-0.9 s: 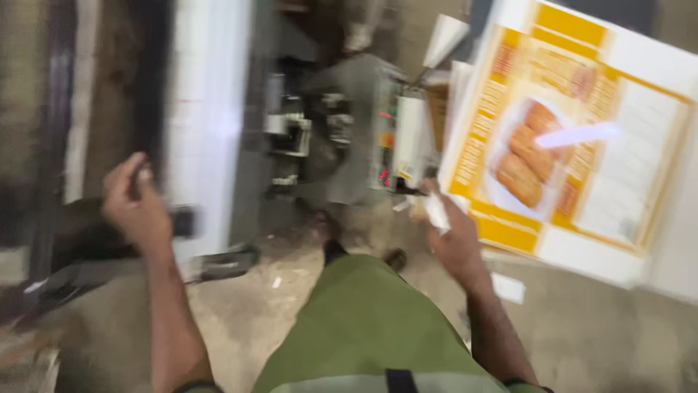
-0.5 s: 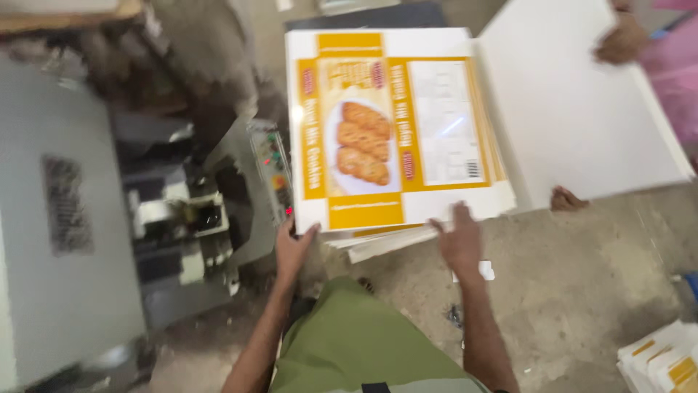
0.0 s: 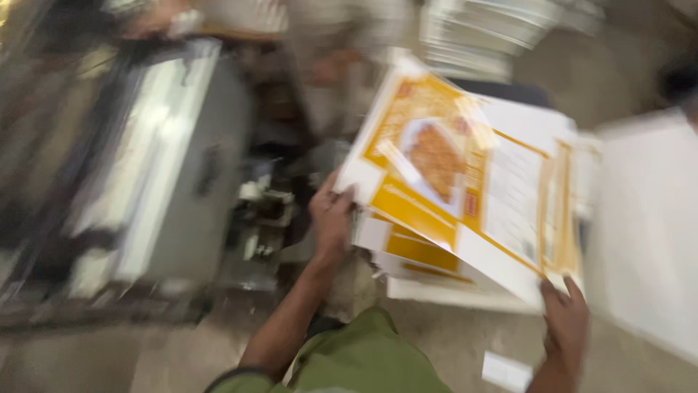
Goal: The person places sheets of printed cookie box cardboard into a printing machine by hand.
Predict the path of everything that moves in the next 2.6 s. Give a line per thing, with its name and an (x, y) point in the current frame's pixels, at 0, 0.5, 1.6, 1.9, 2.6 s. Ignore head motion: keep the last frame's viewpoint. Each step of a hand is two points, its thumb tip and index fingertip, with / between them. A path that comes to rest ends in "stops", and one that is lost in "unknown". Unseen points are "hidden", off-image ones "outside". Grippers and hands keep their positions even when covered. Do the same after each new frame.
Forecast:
printed cookie box cardboard sheet: (467, 183) (312, 151) hidden hidden hidden
printed cookie box cardboard sheet: (420, 249) (420, 249) (420, 249) (499, 173) (325, 149)
left hand: (354, 191)/(349, 170) (246, 219)/(242, 206) (340, 201)/(334, 188) (389, 221)/(378, 198) (258, 215)/(253, 202)
right hand: (538, 277)/(562, 275) (379, 213)/(390, 201) (498, 256)/(533, 251) (505, 265)/(533, 261) (403, 212)/(411, 199)

